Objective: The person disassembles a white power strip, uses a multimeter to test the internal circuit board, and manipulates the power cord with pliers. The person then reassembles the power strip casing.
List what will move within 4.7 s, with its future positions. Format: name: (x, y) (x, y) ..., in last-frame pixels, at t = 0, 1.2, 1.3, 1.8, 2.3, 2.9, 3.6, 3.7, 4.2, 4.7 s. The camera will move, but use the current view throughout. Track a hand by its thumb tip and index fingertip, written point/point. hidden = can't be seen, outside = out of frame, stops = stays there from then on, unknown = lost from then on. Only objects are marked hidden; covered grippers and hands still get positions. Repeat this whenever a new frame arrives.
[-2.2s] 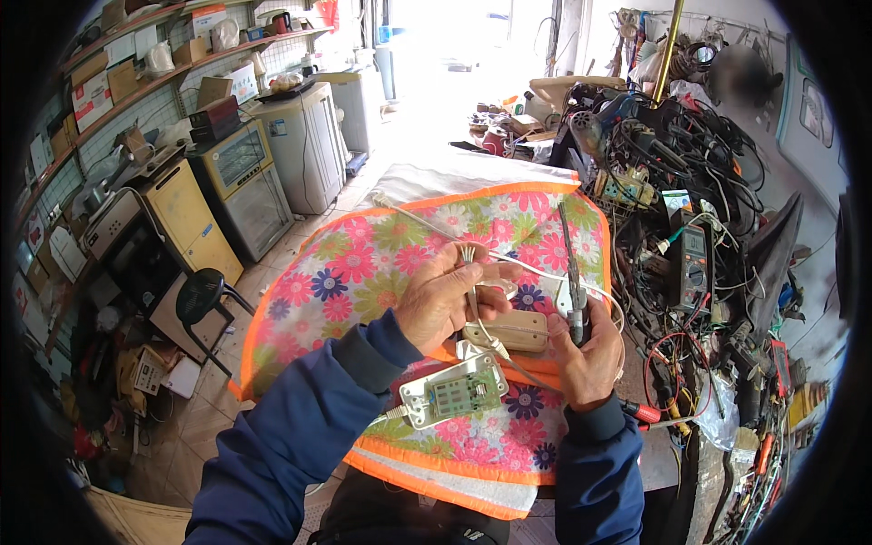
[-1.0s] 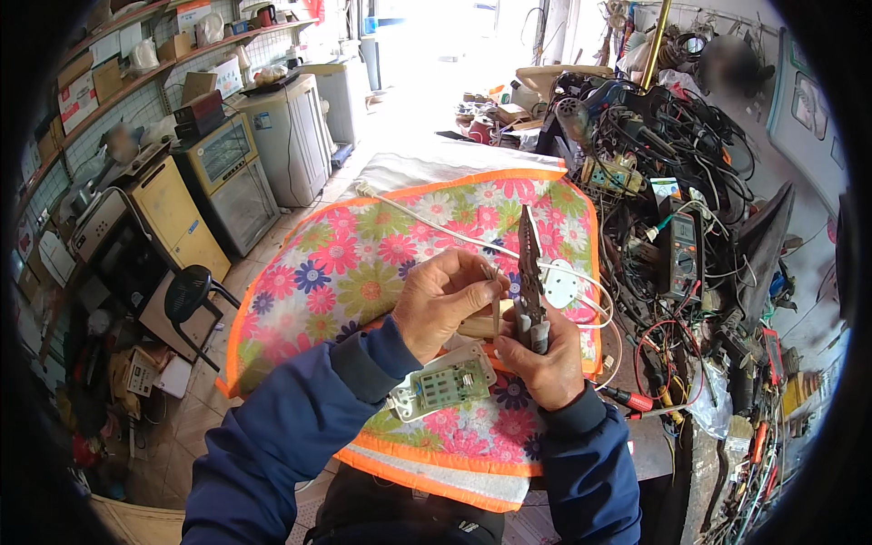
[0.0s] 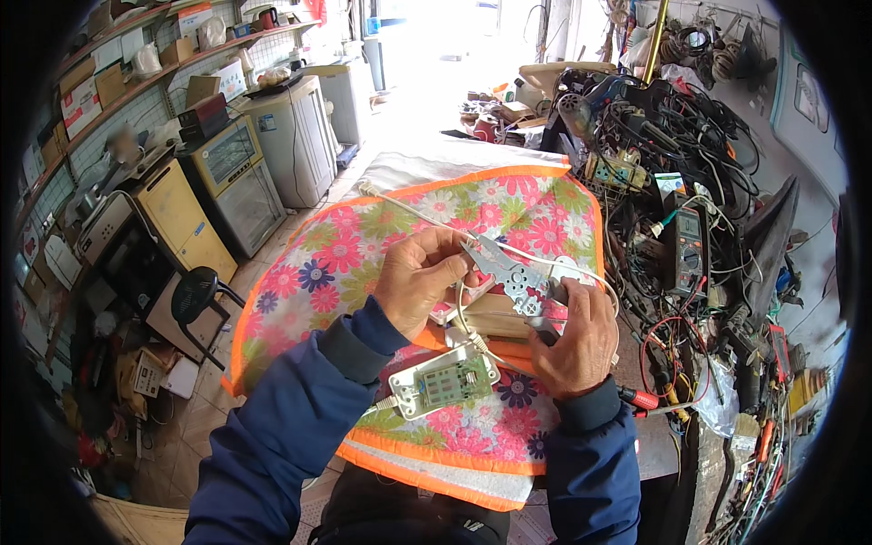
grey-handled wire stripper pliers: (522, 286) (522, 288) (522, 288) (522, 288) (519, 289) (521, 289) (521, 291) (525, 290) (540, 280) (522, 290)
right hand: (542, 326)/(567, 282) (547, 327)/(563, 286) (546, 326)/(563, 287) (546, 326)/(561, 287) (537, 329)/(553, 292) (536, 329)/(551, 295) (533, 331)/(547, 301) (535, 322)/(550, 303) (546, 321)/(572, 282) (541, 329)/(558, 288)

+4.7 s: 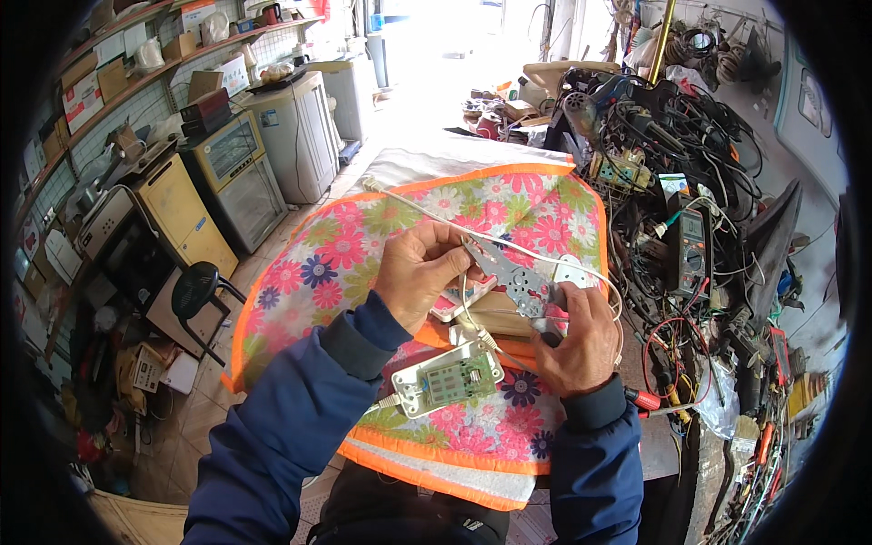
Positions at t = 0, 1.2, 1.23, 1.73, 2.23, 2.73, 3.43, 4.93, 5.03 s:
grey-handled wire stripper pliers: (527, 289) (525, 289) (525, 289) (525, 292) (625, 269) (530, 290) (526, 291) (556, 295) (632, 272)
left hand: (469, 250)/(468, 242) (474, 257)/(475, 253) (473, 257)/(474, 253) (472, 255)/(474, 248) (475, 253)/(474, 250) (473, 256)/(473, 250) (473, 261)/(475, 254) stops
right hand: (545, 328)/(563, 287) (544, 330)/(558, 294) (543, 331)/(558, 294) (535, 332)/(546, 295) (597, 287)/(595, 294) (548, 331)/(570, 282) (545, 333)/(567, 287) (548, 318)/(563, 304) (602, 295)/(611, 295)

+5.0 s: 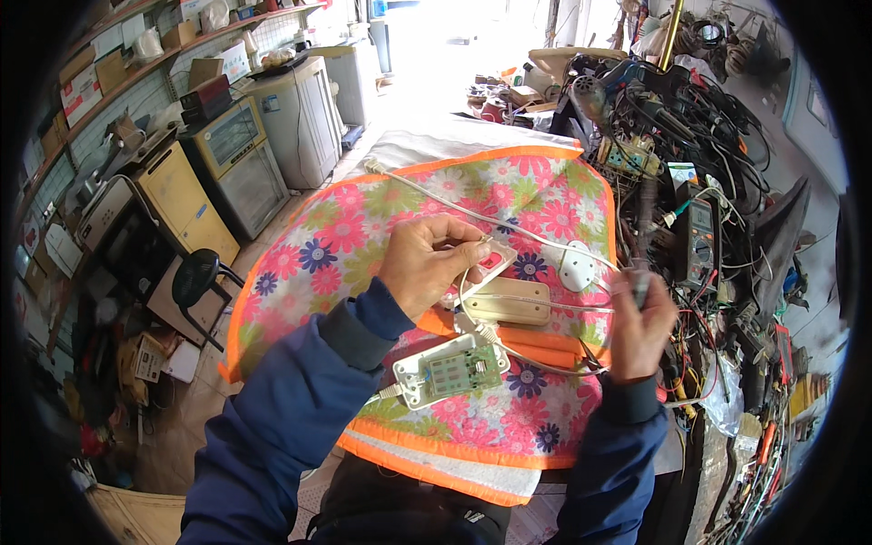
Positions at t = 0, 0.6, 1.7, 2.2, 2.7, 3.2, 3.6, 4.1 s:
grey-handled wire stripper pliers: (642, 259) (660, 300) stops
white power cord with stripped wire ends: (463, 283) (486, 274) (519, 295) (527, 299) (529, 300) (546, 299) (524, 306) (505, 305)
left hand: (482, 246)/(479, 244) (484, 246)/(481, 221) (510, 272)/(517, 265) (519, 280)/(527, 278) (519, 282)/(525, 276) (478, 316)/(477, 303) (512, 312)/(513, 302) (493, 296)/(500, 297)
right hand: (610, 282)/(618, 283) (543, 306)/(564, 280) (521, 306)/(512, 288) (530, 305)/(524, 304) (532, 307)/(526, 310) (551, 301)/(546, 310) (529, 317)/(522, 312) (505, 320)/(517, 319)

